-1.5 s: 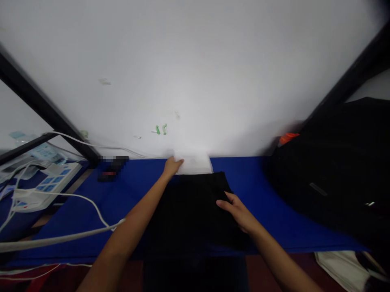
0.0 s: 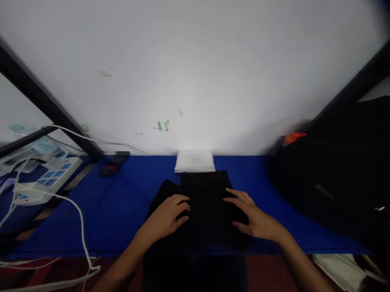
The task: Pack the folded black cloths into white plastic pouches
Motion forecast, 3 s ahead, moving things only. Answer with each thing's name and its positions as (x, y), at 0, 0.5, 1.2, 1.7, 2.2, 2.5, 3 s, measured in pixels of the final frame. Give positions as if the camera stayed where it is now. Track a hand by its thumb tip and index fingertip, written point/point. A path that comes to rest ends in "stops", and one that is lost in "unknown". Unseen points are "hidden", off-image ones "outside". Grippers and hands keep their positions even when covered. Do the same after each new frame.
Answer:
left hand: (187, 216)/(192, 212) (182, 184)/(182, 187) (182, 180)/(179, 176) (172, 217)/(173, 214) (163, 193)/(160, 192) (161, 184)/(159, 183) (190, 226)/(191, 200)
right hand: (237, 221)/(225, 202) (228, 204)/(225, 196) (225, 175)/(226, 169) (227, 207)/(228, 207) (230, 228)/(231, 227) (228, 225)/(227, 223) (210, 221)/(211, 204)

